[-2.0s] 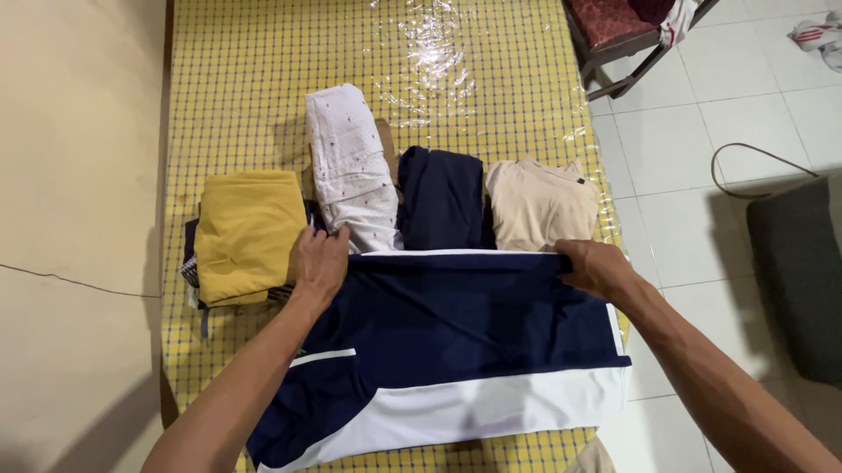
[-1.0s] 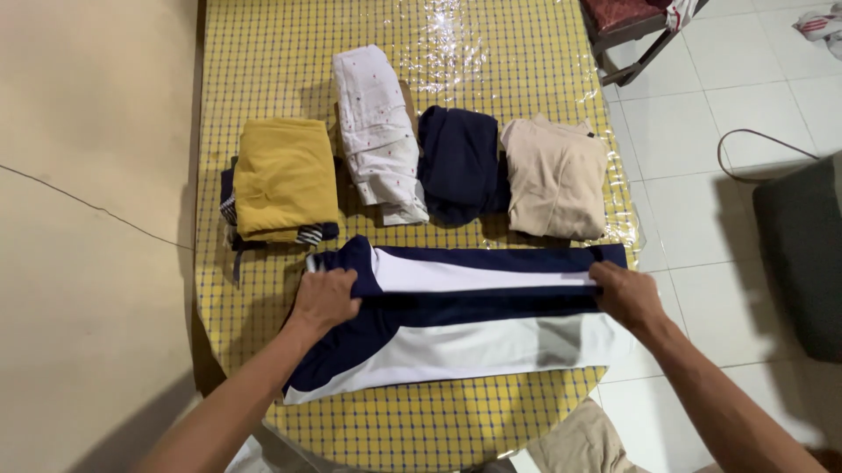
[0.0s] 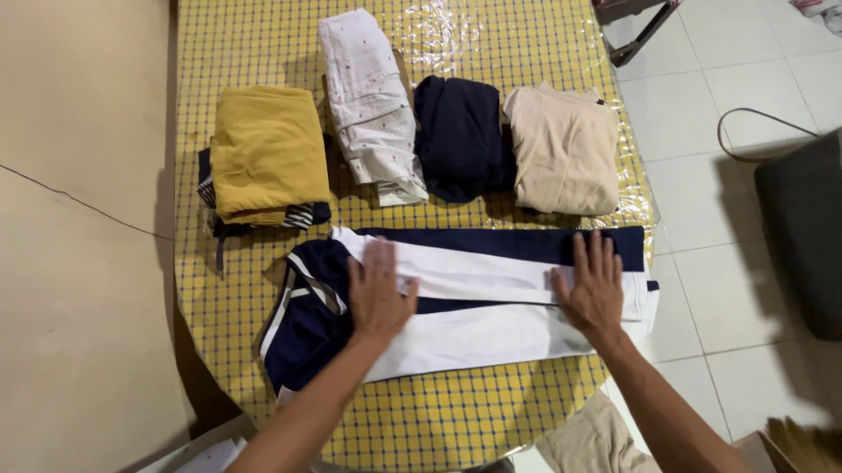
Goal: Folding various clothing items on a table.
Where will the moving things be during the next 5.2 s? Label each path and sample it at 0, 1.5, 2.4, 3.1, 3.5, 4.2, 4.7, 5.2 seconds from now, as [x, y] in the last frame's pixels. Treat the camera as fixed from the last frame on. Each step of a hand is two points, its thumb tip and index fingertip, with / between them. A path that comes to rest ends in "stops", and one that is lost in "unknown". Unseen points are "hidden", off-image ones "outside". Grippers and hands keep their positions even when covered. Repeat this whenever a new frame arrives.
navy and white shirt: [454, 305] [456, 309] [441, 304] [435, 306] [434, 309] [407, 310] stops
left hand: [414, 276]/[386, 241] [347, 274]/[349, 247] [444, 276]/[427, 235] [567, 294]/[549, 250] [588, 272]/[565, 239] [485, 288]/[465, 279] [520, 273]/[500, 248] [521, 265]/[507, 235]
right hand: [552, 273]/[577, 235] [564, 266]/[557, 248] [577, 273]/[590, 245] [597, 265]/[606, 253] [603, 274]/[599, 254] [506, 289]/[488, 277] [485, 306]/[486, 268] [483, 291]/[489, 245]

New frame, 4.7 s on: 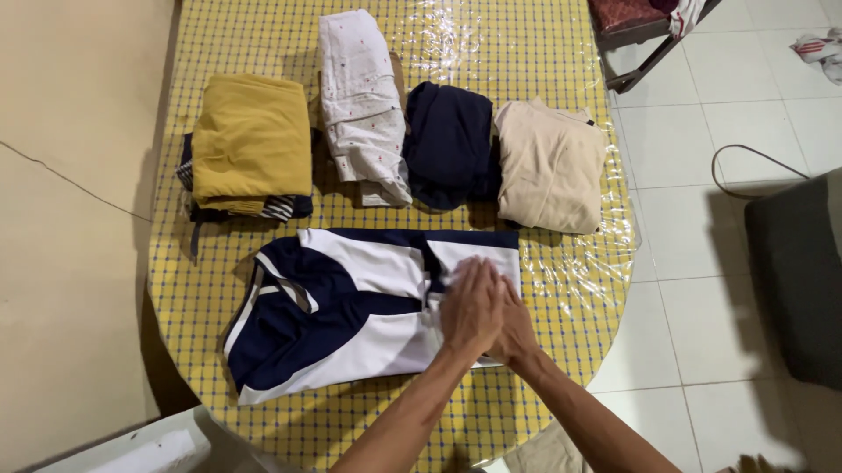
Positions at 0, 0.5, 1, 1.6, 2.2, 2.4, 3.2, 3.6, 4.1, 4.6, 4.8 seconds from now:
navy and white shirt: [376, 310] [380, 306] [382, 305] [383, 302] [382, 309] [360, 309] [348, 308] [361, 303] stops
left hand: [500, 281]/[483, 254] [501, 272]/[491, 241] [480, 271]/[470, 241] [474, 279]/[464, 247] [467, 273]/[451, 250] [431, 279]/[438, 259] [372, 295]/[357, 276] [418, 267]/[403, 237] [412, 273]/[400, 243] [406, 280]/[402, 250] [389, 278]/[380, 250]
right hand: [464, 311]/[468, 273] [463, 296]/[473, 250] [486, 273]/[496, 239] [496, 275]/[522, 266] [485, 256]/[488, 253] [426, 262]/[428, 262] [420, 291]/[441, 267] [415, 277]/[420, 236] [433, 272]/[464, 235] [427, 269]/[449, 265] [437, 263]/[446, 250]

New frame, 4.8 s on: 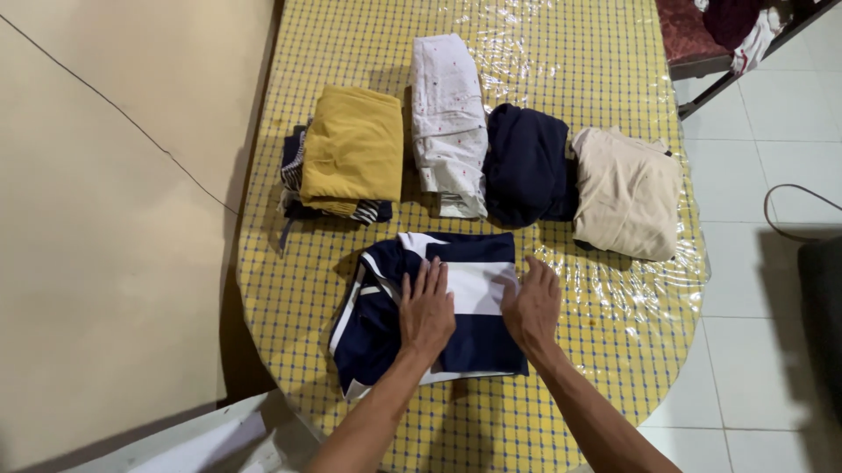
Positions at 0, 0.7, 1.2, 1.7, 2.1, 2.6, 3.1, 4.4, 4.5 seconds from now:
navy and white shirt: [429, 310] [427, 308] [427, 307] [437, 311] [428, 310] [422, 321] [423, 313] [518, 276] [540, 261]
left hand: [453, 292]/[445, 263] [464, 295]/[459, 267] [449, 295]/[438, 263] [479, 296]/[456, 261] [415, 281]/[425, 284] [416, 300]/[387, 270] [421, 307]/[384, 275] [517, 274]/[523, 250] [539, 258]/[541, 231]
right hand: [503, 282]/[512, 270] [489, 298]/[503, 268] [487, 303]/[527, 277] [496, 298]/[514, 287] [433, 313]/[424, 304] [434, 310]/[454, 294] [426, 305]/[442, 266] [537, 261]/[529, 253] [562, 247]/[553, 240]

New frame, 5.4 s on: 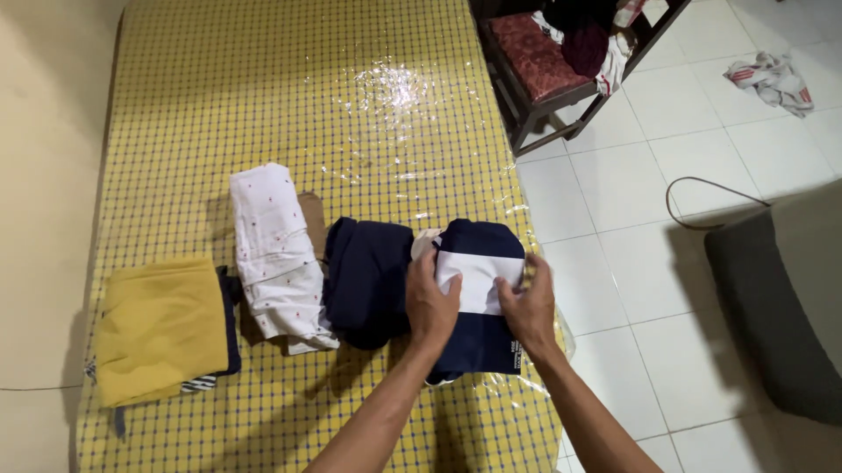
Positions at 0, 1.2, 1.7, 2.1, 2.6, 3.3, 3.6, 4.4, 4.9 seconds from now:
navy and white shirt: [478, 297] [493, 288] stops
mustard yellow shorts: [162, 330] [162, 330] [162, 330] [190, 319] [299, 357] [322, 411] [305, 433] [360, 391] outside
left hand: [457, 275]/[434, 250] [371, 309]/[363, 275] [244, 337]/[232, 306] [238, 365]/[229, 335] [268, 366]/[277, 350] [348, 416]/[352, 394] [325, 417]/[330, 380] [372, 467]/[366, 429] [330, 402]/[333, 383]
right hand: [501, 274]/[520, 255] [436, 300]/[447, 266] [332, 353]/[337, 331] [279, 365]/[294, 342] [336, 361]/[318, 353] [365, 415]/[359, 375] [339, 464]/[344, 367] [413, 390]/[399, 376] [337, 471]/[358, 423]

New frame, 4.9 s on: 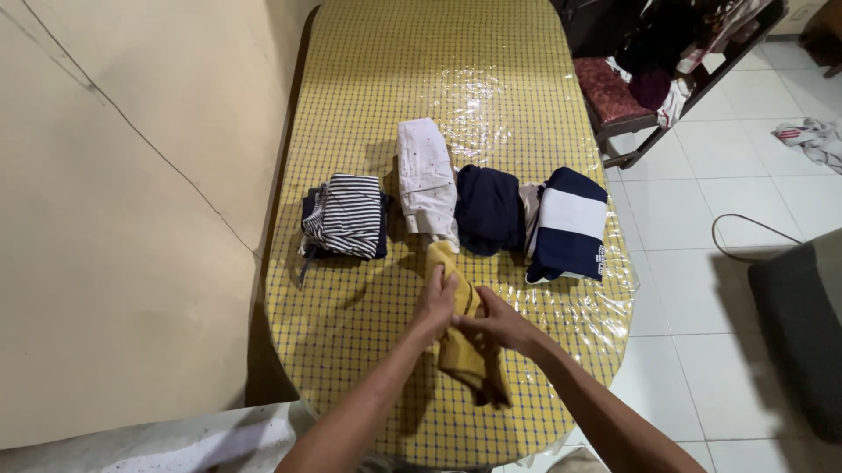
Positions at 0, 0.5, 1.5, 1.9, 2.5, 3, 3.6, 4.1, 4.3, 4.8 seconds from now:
mustard yellow shorts: [463, 328] [470, 286] [471, 293] [467, 281] [464, 299] [475, 288] [489, 310] [474, 280] [483, 297] [491, 307]
left hand: [453, 275]/[450, 271] [485, 319]/[464, 298] [475, 290]/[483, 279] [399, 288]/[417, 275] [457, 276]/[458, 268] [408, 291]/[406, 282] [438, 285]/[456, 274] [397, 270]/[409, 261] [485, 305]/[482, 261] [445, 259]/[442, 251]
right hand: [459, 318]/[468, 300] [505, 269]/[496, 277] [488, 298]/[495, 283] [535, 288]/[535, 273] [509, 287]/[501, 275] [544, 292]/[542, 275] [501, 292]/[500, 287] [562, 264]/[548, 256] [514, 273]/[511, 261] [548, 287]/[548, 266]

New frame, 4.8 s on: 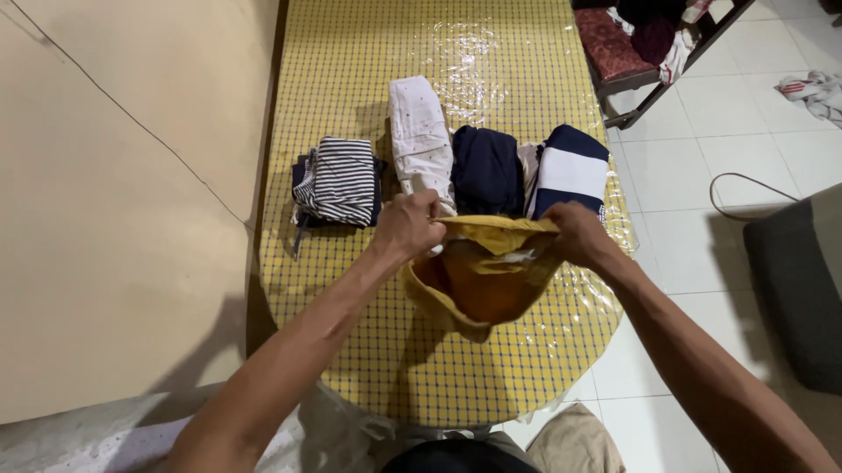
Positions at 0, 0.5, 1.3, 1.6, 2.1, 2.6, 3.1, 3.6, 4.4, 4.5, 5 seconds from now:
mustard yellow shorts: [482, 271] [481, 286] [479, 280] [473, 296] [475, 277] [459, 278] [464, 266] [473, 244] [457, 275] [465, 272] [452, 266]
left hand: [435, 224]/[431, 215] [475, 248]/[478, 227] [439, 273]/[437, 267] [475, 235]/[463, 254] [445, 239]/[454, 256] [441, 252]/[427, 244] [390, 246]/[408, 231] [408, 215]/[406, 203] [491, 282]/[477, 252] [474, 251]/[469, 259] [446, 232]/[445, 237]
right hand: [539, 250]/[540, 229] [502, 240]/[495, 215] [548, 242]/[538, 228] [496, 255]/[505, 250] [497, 253]/[490, 259] [488, 293]/[478, 287] [548, 246]/[539, 244] [568, 191]/[556, 192] [485, 239]/[505, 234] [496, 231]/[499, 230] [491, 295]/[492, 277]

